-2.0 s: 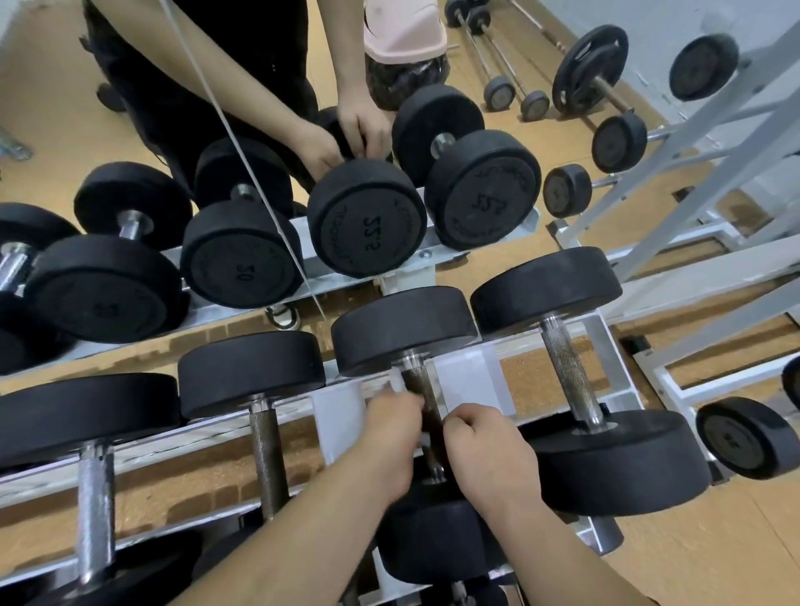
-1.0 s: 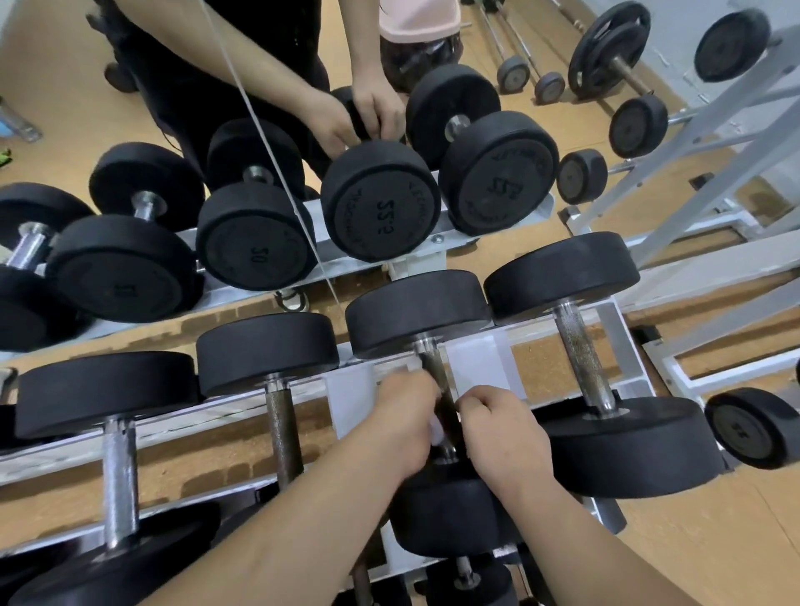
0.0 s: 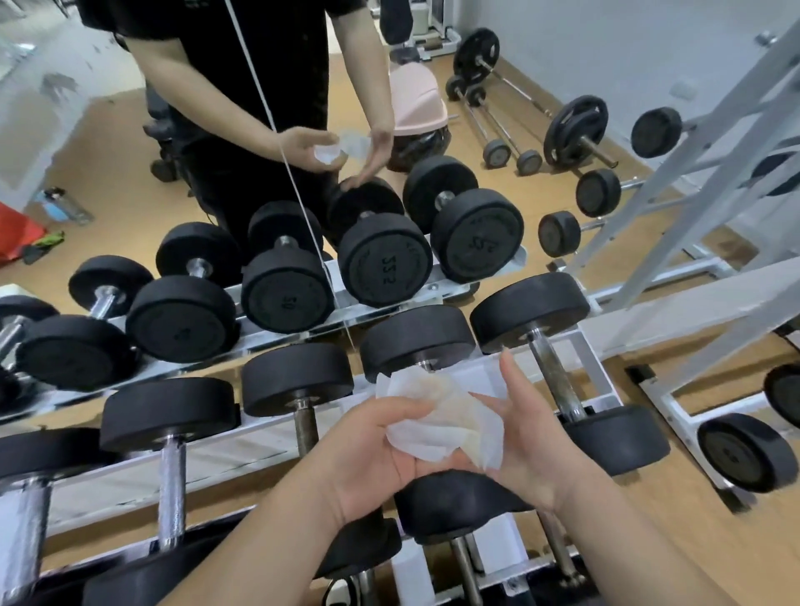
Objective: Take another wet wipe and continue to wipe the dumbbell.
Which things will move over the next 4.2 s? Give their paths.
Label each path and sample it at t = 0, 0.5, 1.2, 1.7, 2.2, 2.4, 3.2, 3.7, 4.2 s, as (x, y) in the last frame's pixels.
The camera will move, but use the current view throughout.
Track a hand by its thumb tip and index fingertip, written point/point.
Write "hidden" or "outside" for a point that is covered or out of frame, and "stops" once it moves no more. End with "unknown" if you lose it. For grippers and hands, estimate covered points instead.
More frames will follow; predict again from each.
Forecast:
white wet wipe: (442, 419) (498, 411) (440, 369) (444, 364) (417, 393) (418, 418) (419, 389) (410, 398) (410, 397)
left hand: (437, 415)/(449, 397) (421, 430)/(421, 422) (429, 435)/(434, 418) (429, 442)/(435, 443) (425, 449)/(432, 449) (425, 449)/(431, 450) (421, 450)/(428, 444) (422, 446)/(430, 433) (420, 450)/(422, 447)
right hand: (497, 351)/(429, 390) (540, 381)/(510, 386) (432, 375)/(421, 386) (423, 368)/(415, 381) (416, 374)/(414, 387) (435, 427)/(438, 438) (415, 383)/(421, 381) (414, 379)/(412, 385) (416, 377)/(410, 381)

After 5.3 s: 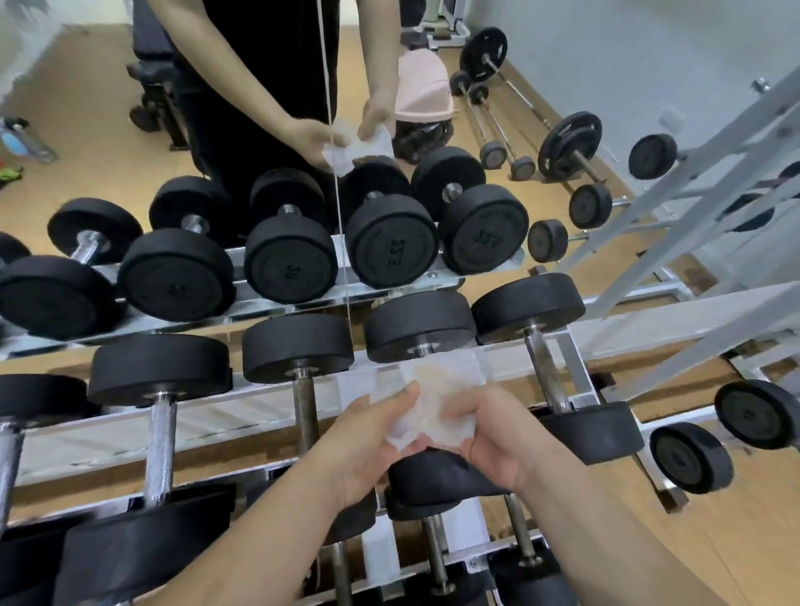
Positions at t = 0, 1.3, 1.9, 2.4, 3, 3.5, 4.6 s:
white wet wipe: (435, 400) (434, 380) (443, 377) (430, 417) (396, 440) (416, 383) (428, 406)
left hand: (419, 386)/(425, 391) (406, 399)/(443, 365) (401, 399)/(443, 376) (409, 407)/(449, 387) (410, 423)/(453, 416) (410, 372)/(424, 376) (435, 398)/(432, 392)
right hand: (445, 419)/(416, 392) (468, 405)/(457, 392) (470, 404)/(459, 392) (469, 403)/(459, 394) (471, 402)/(466, 379) (466, 411)/(461, 386) (461, 390)/(446, 404)

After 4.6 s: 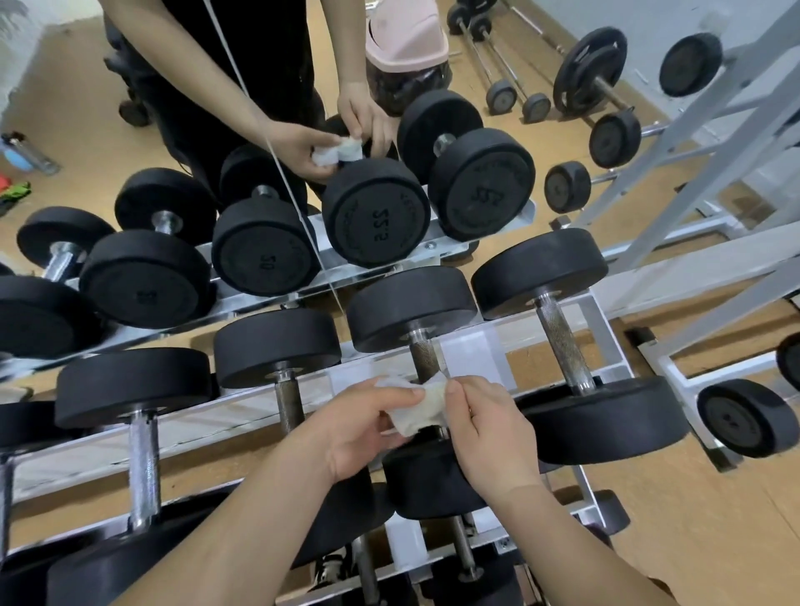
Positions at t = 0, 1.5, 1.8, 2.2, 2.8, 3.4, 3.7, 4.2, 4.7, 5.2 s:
white wet wipe: (419, 405) (430, 358) (426, 371) (430, 382) (402, 379) (371, 376) (408, 349) (425, 393) (493, 455) outside
left hand: (425, 397)/(424, 387) (412, 377)/(438, 348) (402, 410)/(443, 377) (410, 383)/(448, 349) (402, 387)/(448, 367) (374, 364)/(378, 376) (414, 349)/(415, 327) (458, 412)/(466, 417) (483, 408)/(500, 447) outside
right hand: (455, 385)/(441, 400) (468, 373)/(458, 421) (465, 375)/(454, 419) (465, 375)/(454, 420) (468, 380)/(461, 407) (465, 378)/(458, 411) (465, 378)/(459, 412) (481, 370)/(463, 391) (546, 442)/(530, 451) outside

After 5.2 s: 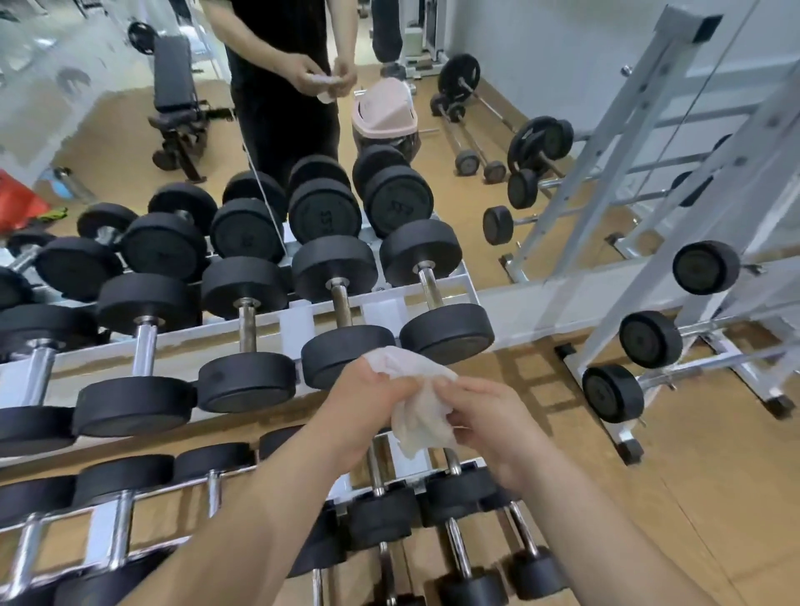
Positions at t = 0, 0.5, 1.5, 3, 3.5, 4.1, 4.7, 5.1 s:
white wet wipe: (416, 397) (410, 453) (564, 383) (462, 294) (440, 291) (445, 300) (433, 301) (440, 294)
left hand: (423, 385)/(423, 366) (375, 412)/(391, 402) (543, 329)/(541, 339) (469, 297)/(426, 282) (435, 296)/(428, 305) stops
right hand: (435, 382)/(426, 398) (421, 401)/(414, 411) (591, 316)/(523, 356) (458, 271)/(457, 293) (424, 268)/(416, 284) (435, 277)/(422, 285) (438, 281)/(421, 300) (444, 286)/(422, 300)

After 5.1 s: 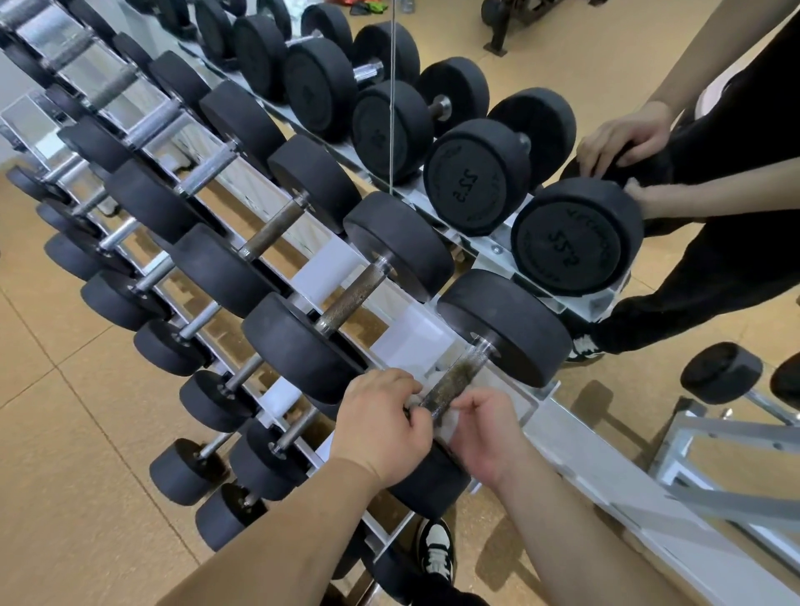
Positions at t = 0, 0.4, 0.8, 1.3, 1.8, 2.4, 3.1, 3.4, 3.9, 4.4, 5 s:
white wet wipe: (442, 402) (442, 400) (447, 397) (454, 418) (438, 384) (430, 382) (420, 381) (431, 380) (431, 378) (488, 427) (474, 357)
left hand: (415, 407)/(420, 394) (417, 407)/(420, 398) (416, 406)/(421, 397) (415, 404)/(421, 397) (412, 404)/(416, 395) (398, 398)/(401, 357) (397, 397)/(403, 351) (401, 395)/(403, 349) (399, 395)/(403, 352) (399, 393)/(403, 353) (405, 395)/(419, 386)
right hand: (449, 405)/(427, 381) (440, 405)/(414, 390) (437, 390)/(418, 384) (468, 388)/(450, 395) (438, 398)/(440, 394) (423, 413)/(432, 411) (416, 403)/(433, 406) (439, 392)/(456, 393) (446, 385)/(453, 383) (515, 386)/(486, 395) (449, 360)/(468, 357)

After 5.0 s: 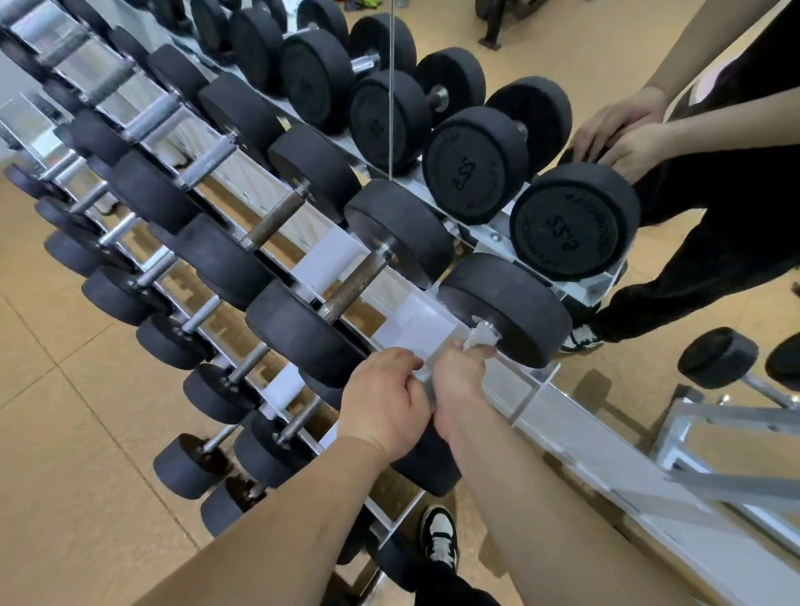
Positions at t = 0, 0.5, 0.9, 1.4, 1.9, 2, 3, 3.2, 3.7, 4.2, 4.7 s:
white wet wipe: (475, 340) (440, 373) (445, 362) (440, 362) (499, 345) (463, 336) (457, 341) (426, 376) (406, 405) (374, 454) (127, 588)
left hand: (409, 375)/(422, 367) (409, 376)/(420, 365) (410, 376)/(418, 355) (410, 377)/(418, 353) (410, 374)/(417, 348) (410, 375)/(415, 347) (402, 377)/(410, 383) (399, 379)/(410, 383) (403, 377)/(409, 386) (314, 399)/(366, 410) (87, 523)/(116, 531)
right hand: (451, 343)/(469, 340) (439, 339)/(456, 332) (462, 329)/(459, 325) (443, 338)/(442, 341) (506, 363)/(496, 318) (473, 366)/(462, 312) (461, 399)/(429, 377) (461, 391)/(430, 380) (439, 420)/(406, 413) (400, 428)/(376, 392) (169, 520)/(160, 523)

